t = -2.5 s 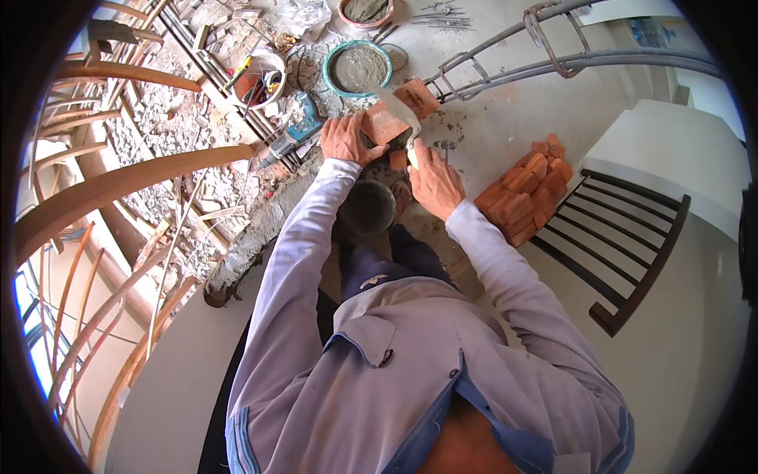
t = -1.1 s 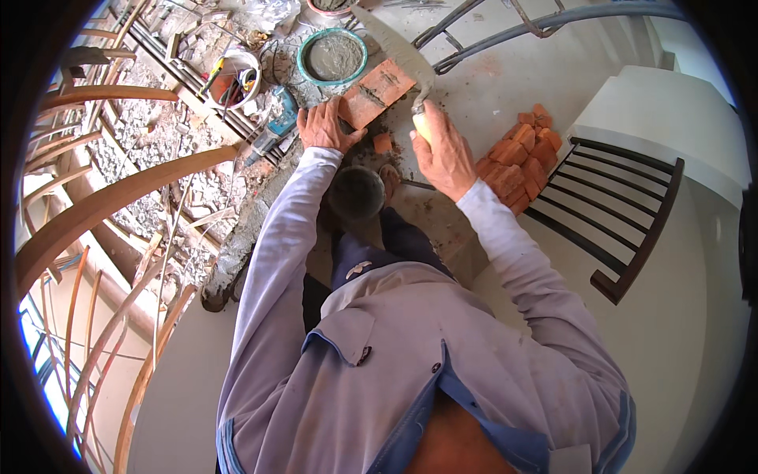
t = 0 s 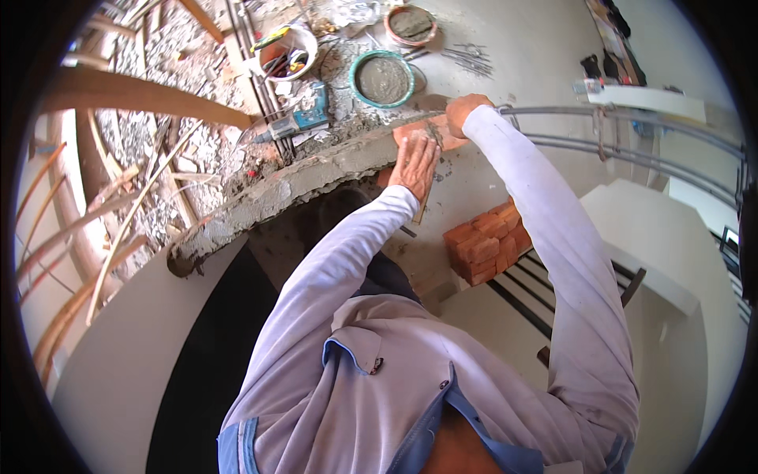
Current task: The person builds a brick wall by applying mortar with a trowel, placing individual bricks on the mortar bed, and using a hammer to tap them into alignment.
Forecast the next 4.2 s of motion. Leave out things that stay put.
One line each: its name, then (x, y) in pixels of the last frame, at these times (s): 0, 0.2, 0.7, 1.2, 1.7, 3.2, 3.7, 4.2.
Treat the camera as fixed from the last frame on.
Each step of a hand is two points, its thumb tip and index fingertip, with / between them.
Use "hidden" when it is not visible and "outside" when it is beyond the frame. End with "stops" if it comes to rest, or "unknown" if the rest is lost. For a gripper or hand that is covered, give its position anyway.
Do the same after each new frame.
steel trowel with wooden handle: (436, 104) (407, 110) (397, 129) (456, 208) (339, 218) (476, 313) (472, 285) (429, 290)
red clay brick: hidden hidden hidden hidden hidden (490, 277) (396, 219) (347, 137)
left hand: (426, 173)/(437, 147) (426, 171)/(437, 145) (429, 229)/(433, 193) (314, 291)/(307, 279) (273, 308)/(266, 297) (476, 296)/(453, 271) (391, 256)/(370, 218) (336, 164)/(328, 118)
right hand: (461, 120)/(460, 116) (451, 123)/(444, 116) (465, 154)/(440, 137) (462, 216)/(449, 221) (357, 209)/(340, 218) (492, 297)/(480, 285) (458, 299)/(448, 291) (414, 302)/(411, 302)

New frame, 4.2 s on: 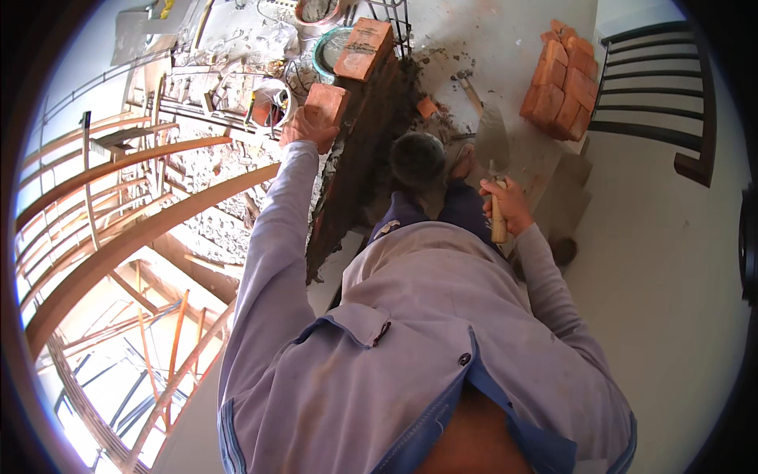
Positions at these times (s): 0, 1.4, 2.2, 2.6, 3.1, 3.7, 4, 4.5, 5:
steel trowel with wooden handle: (493, 160) (344, 104) (335, 106) (341, 102) (348, 102) (325, 44) (312, 109) (288, 152) (356, 92)
red clay brick: (323, 109) (338, 107) (339, 114) (339, 113) (330, 121) (334, 110) (335, 119) stops
left hand: (333, 131)/(302, 111) (349, 130)/(311, 98) (346, 147)/(314, 124) (350, 147)/(317, 123) (358, 153)/(334, 130) (365, 142)/(350, 114) (366, 134)/(349, 111) (416, 162)/(398, 135) (405, 225)/(393, 210)
right hand: (484, 181)/(488, 184) (360, 134)/(362, 116) (361, 144)/(359, 122) (369, 144)/(366, 121) (369, 144)/(366, 117) (355, 40)/(350, 34) (336, 95)/(341, 86) (321, 140)/(303, 134) (402, 121)/(390, 102)

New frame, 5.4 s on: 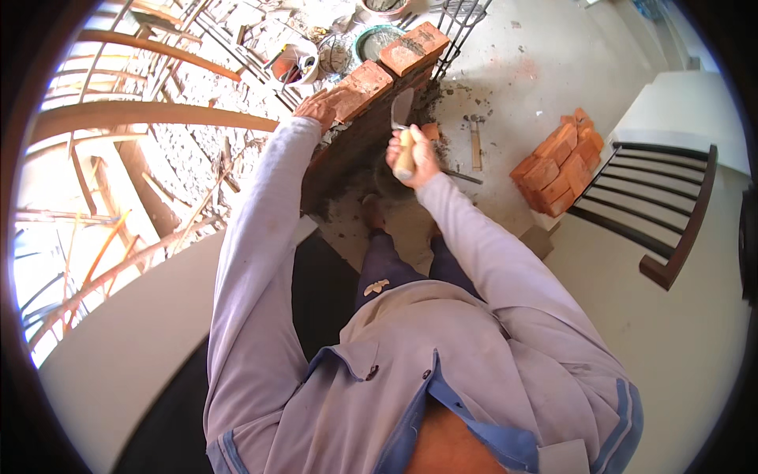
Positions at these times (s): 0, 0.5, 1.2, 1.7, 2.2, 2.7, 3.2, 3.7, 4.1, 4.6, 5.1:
steel trowel with wooden handle: (403, 123) (307, 198) (559, 226) (567, 202) (567, 204) (536, 227) (475, 165) (390, 125) (456, 221) (418, 186) (326, 139)
red clay brick: hidden hidden hidden (550, 192) (552, 204) (512, 237) (412, 198) (291, 149) (308, 141) (309, 139) (303, 142)
left hand: (332, 107)/(342, 91) (317, 98)/(333, 83) (382, 286)/(379, 270) (413, 298)/(403, 290) (422, 276)/(414, 272) (511, 248)/(502, 235) (413, 225)/(395, 163) (294, 178)/(280, 138) (304, 165)/(294, 125) (305, 163)/(296, 124) (300, 175)/(280, 141)
right hand: (414, 124)/(398, 133) (329, 197)/(311, 208) (540, 229)/(543, 233) (546, 201)/(551, 210) (551, 207)/(555, 216) (522, 258)/(522, 251) (428, 204)/(450, 203) (371, 172)/(377, 163) (436, 242)/(440, 242) (406, 237)/(414, 236) (345, 200)/(348, 170)

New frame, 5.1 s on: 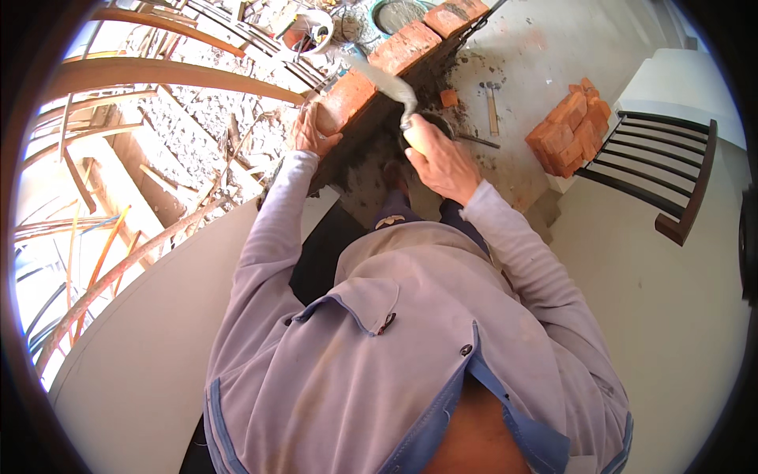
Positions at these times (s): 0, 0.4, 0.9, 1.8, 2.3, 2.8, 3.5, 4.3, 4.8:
steel trowel with wooden handle: (393, 89) (346, 92) (342, 90) (347, 97) (485, 76) (452, 37) (427, 35) (353, 88) (361, 100)
left hand: (339, 136)/(316, 101) (342, 137)/(319, 103) (347, 138)/(316, 105) (344, 138)/(312, 113) (407, 78)/(383, 42) (401, 80)/(382, 46) (396, 87)/(368, 50) (348, 138)/(339, 115) (351, 137)/(340, 112)
right hand: (414, 151)/(418, 121) (372, 138)/(369, 113) (369, 135)/(367, 108) (377, 147)/(377, 124) (483, 130)/(494, 111) (462, 89)/(471, 65) (437, 81)/(440, 64) (384, 131)/(379, 105) (390, 136)/(390, 119)

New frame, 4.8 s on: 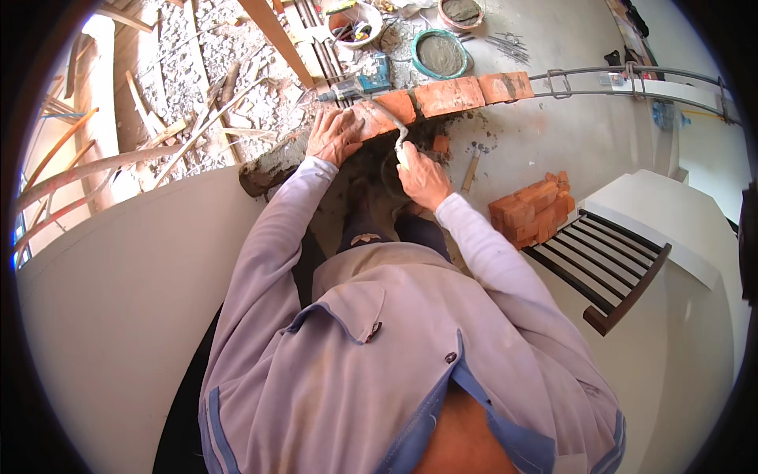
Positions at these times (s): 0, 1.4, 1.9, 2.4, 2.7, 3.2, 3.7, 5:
steel trowel with wooden handle: (391, 118) (340, 98) (341, 130) (531, 215) (539, 232) (535, 223) (535, 223) (426, 130)
red clay brick: (380, 115) (364, 115) (371, 115) stops
red clay brick: hidden hidden hidden (531, 226) (531, 226) (526, 231) (525, 249) (290, 145)
left hand: (358, 145)/(360, 119) (387, 156)/(378, 123) (399, 177)/(392, 149) (395, 268)/(378, 261) (400, 291)/(391, 290) (417, 286)/(411, 284) (499, 253)/(493, 252) (298, 147)/(302, 147)
right hand: (401, 164)/(408, 148) (374, 105)/(375, 98) (379, 151)/(371, 131) (516, 237)/(525, 234) (518, 237)/(524, 241) (516, 225)/(518, 230) (516, 257)/(521, 250) (449, 185)/(456, 181)

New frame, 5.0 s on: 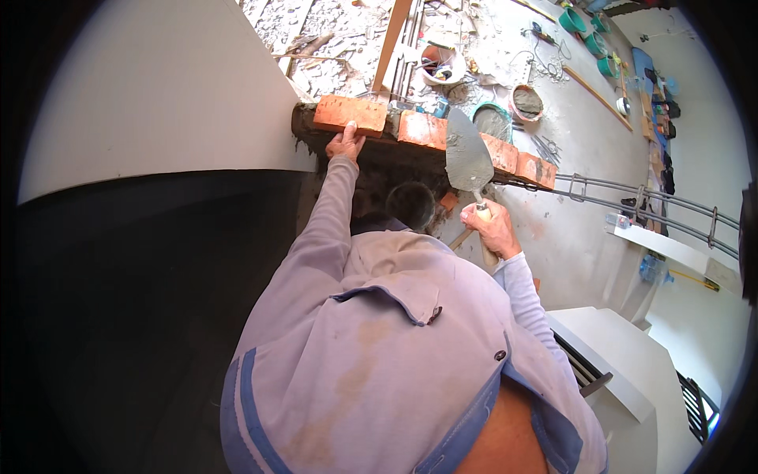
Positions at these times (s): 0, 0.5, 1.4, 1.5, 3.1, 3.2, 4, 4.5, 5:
steel trowel with wooden handle: (469, 164) (430, 127) (357, 109) (357, 107) (372, 116) (372, 116) (363, 90) (386, 146) (503, 213)
left hand: (353, 123)/(354, 126) (355, 128)/(355, 137) (347, 125)/(355, 138) (346, 126)/(354, 138) (342, 126)/(349, 139) (342, 126)/(349, 139) (352, 128)/(357, 141) (334, 211)/(336, 212) (339, 269)/(337, 257)
right hand: (464, 215)/(469, 217) (447, 182)/(453, 165) (392, 144)/(388, 124) (392, 144)/(388, 127) (390, 162)/(390, 150) (390, 163)/(391, 150) (407, 114)/(395, 101) (410, 169)/(406, 158) (502, 263)/(508, 247)

